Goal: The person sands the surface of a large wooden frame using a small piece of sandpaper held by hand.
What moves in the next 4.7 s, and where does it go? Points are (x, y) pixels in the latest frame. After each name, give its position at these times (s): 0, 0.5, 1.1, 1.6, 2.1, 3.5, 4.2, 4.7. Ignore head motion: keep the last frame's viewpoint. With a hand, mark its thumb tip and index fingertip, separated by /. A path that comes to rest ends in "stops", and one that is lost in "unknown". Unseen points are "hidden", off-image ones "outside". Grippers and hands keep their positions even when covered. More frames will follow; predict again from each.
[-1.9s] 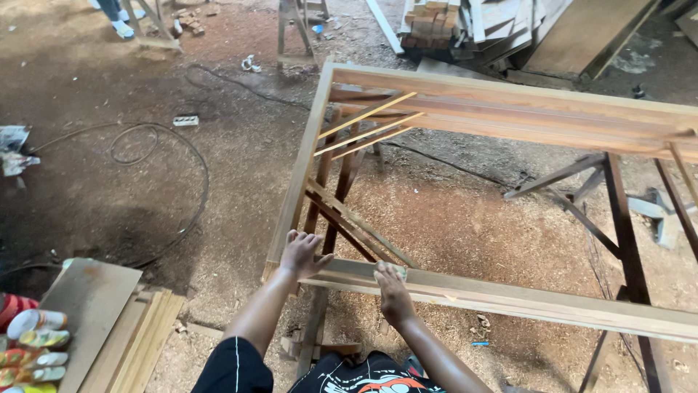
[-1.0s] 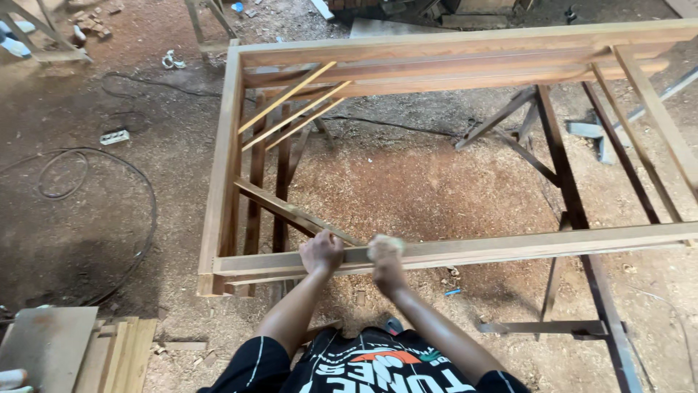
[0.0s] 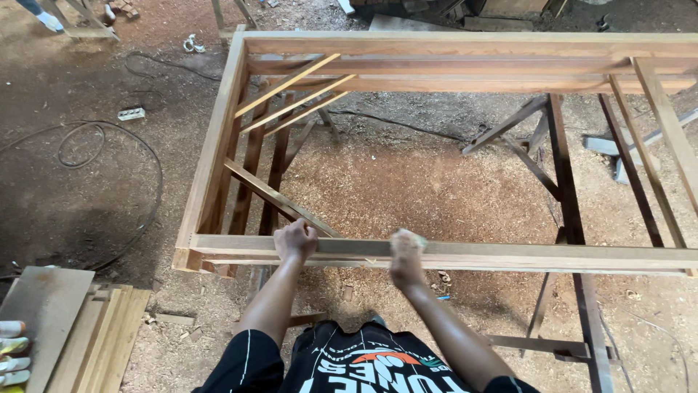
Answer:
small piece of sandpaper: (411, 240) (436, 245) (430, 241) (448, 250) (456, 243) (515, 244) (536, 245) (545, 247)
left hand: (309, 227)/(305, 232) (311, 227)/(307, 234) (315, 228)/(312, 234) (370, 235)/(361, 234) (375, 241)/(359, 240) (430, 235)/(413, 238) (428, 234)/(411, 240) (434, 234)/(416, 233)
right hand: (399, 245)/(391, 245) (422, 251)/(421, 240) (407, 246)/(412, 240) (428, 259)/(438, 254) (439, 247)/(440, 237) (500, 248)/(496, 234) (524, 249)/(518, 240) (528, 250)/(524, 239)

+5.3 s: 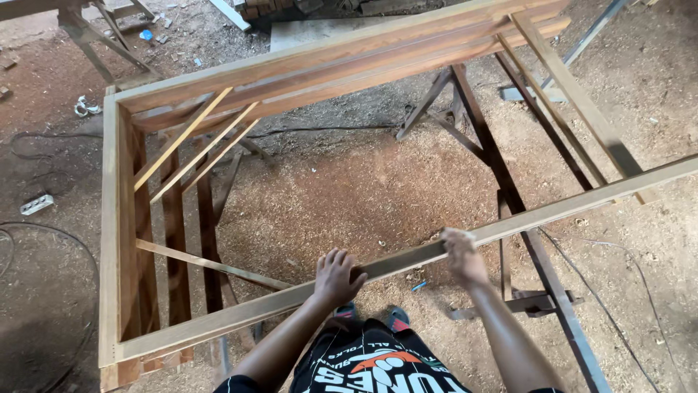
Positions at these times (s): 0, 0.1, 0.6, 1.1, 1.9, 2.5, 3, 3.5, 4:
small piece of sandpaper: (460, 236) (463, 233) (416, 247) (439, 243) (510, 217) (527, 209) (568, 199) (570, 198) (513, 219)
left hand: (364, 276)/(351, 263) (361, 276)/(348, 258) (354, 284)/(355, 261) (366, 291)/(358, 259) (425, 262)/(426, 234) (425, 260)/(425, 236) (481, 246)/(471, 213) (486, 239)/(476, 224) (484, 243)/(473, 228)
right hand: (444, 240)/(440, 242) (450, 232)/(449, 232) (404, 255)/(398, 249) (432, 251)/(430, 242) (498, 225)/(497, 218) (512, 218)/(512, 210) (552, 207)/(551, 199) (563, 210)/(557, 204) (513, 232)/(508, 221)

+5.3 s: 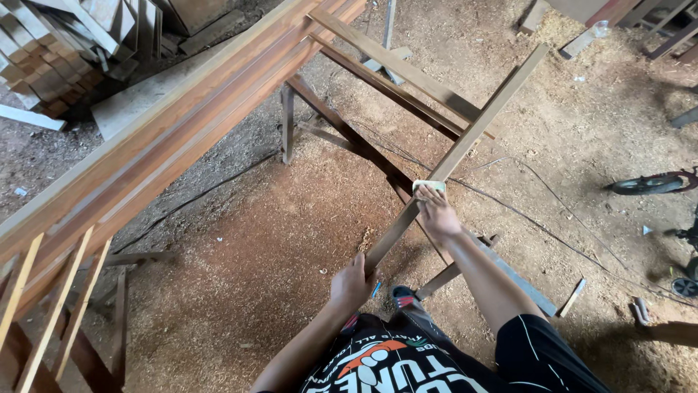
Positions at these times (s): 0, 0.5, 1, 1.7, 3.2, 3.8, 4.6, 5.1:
small piece of sandpaper: (429, 188) (430, 184) (424, 196) (453, 166) (430, 189) (469, 147) (479, 134) (498, 117)
left hand: (378, 270)/(362, 258) (382, 275)/(377, 244) (386, 273)/(381, 248) (398, 238)/(383, 241) (413, 230)/(395, 214) (402, 200)/(390, 207) stops
right hand: (418, 202)/(418, 187) (422, 201)/(422, 190) (428, 208)/(419, 202) (448, 179)/(438, 174) (429, 201)/(417, 186) (479, 160)/(456, 157) (480, 147)/(467, 141) (494, 130)/(486, 121)

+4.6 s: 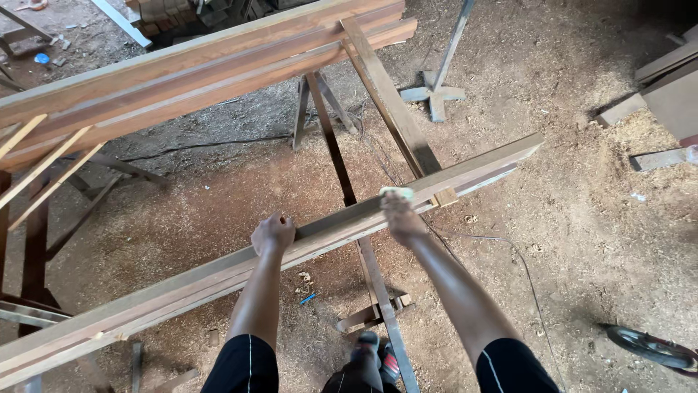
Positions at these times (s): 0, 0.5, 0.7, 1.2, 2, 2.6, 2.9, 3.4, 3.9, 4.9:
small piece of sandpaper: (397, 194) (419, 186) (374, 195) (418, 179) (417, 179) (459, 163) (452, 162) (423, 172) (475, 157) (466, 156)
left hand: (287, 220)/(282, 225) (288, 218)/(285, 222) (289, 216)/(284, 222) (288, 218)/(286, 229) (308, 209)/(294, 204) (358, 188)/(348, 194) (355, 188)/(351, 199) (355, 191)/(344, 200) (358, 189)/(350, 195) (367, 179)/(354, 182)
right hand: (388, 207)/(385, 196) (406, 197)/(410, 186) (366, 206)/(365, 205) (404, 189)/(409, 179) (412, 193)/(415, 180) (451, 176)/(447, 166) (446, 180)/(438, 172) (427, 187)/(414, 182) (472, 176)/(460, 165) (483, 170)/(469, 170)

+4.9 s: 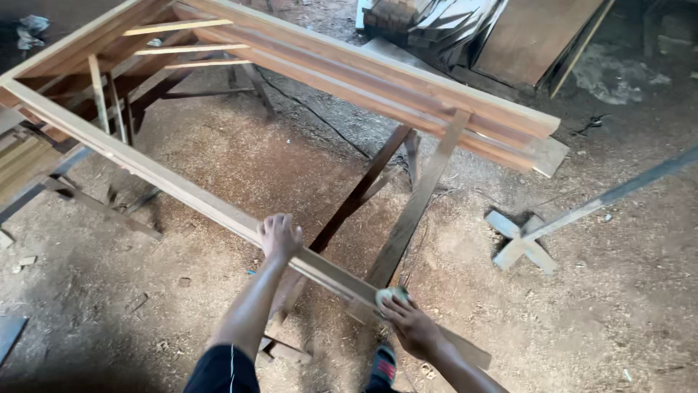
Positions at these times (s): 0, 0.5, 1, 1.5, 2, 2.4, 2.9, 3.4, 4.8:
small piece of sandpaper: (392, 297) (364, 279) (387, 294) (419, 317) (440, 336) (419, 322) (427, 323) (439, 329) (473, 351)
left hand: (299, 229)/(290, 221) (347, 246)/(340, 246) (347, 253)/(343, 254) (375, 287)/(366, 274) (379, 290)/(370, 276) (402, 287)/(383, 272) (397, 296)/(385, 277) (401, 297)/(388, 281) (426, 311)/(409, 293)
right hand: (389, 323)/(381, 311) (363, 300)/(355, 288) (382, 320)/(376, 302) (415, 339)/(406, 320) (443, 364)/(430, 347) (426, 344)/(412, 329) (439, 349)/(423, 337) (448, 362)/(436, 345) (484, 385)/(468, 369)

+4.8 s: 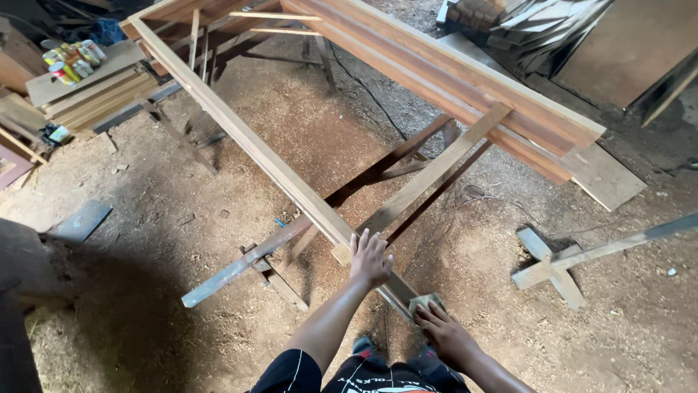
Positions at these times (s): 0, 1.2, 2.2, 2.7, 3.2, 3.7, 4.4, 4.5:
small piece of sandpaper: (426, 305) (534, 305) (604, 127) (598, 123) (587, 119) (579, 106) (585, 100) (579, 103)
left hand: (393, 256)/(384, 241) (481, 299)/(463, 272) (485, 172)/(470, 148) (474, 164)/(455, 142) (539, 109)/(519, 94) (573, 95)/(556, 84) (588, 98)/(556, 85) (586, 97)/(555, 84)
right hand: (425, 334)/(418, 319) (540, 314)/(539, 324) (592, 141)/(593, 131) (593, 137)/(591, 129) (594, 130)/(585, 123) (596, 121)/(579, 108) (599, 117)/(584, 110) (594, 119)/(582, 115)

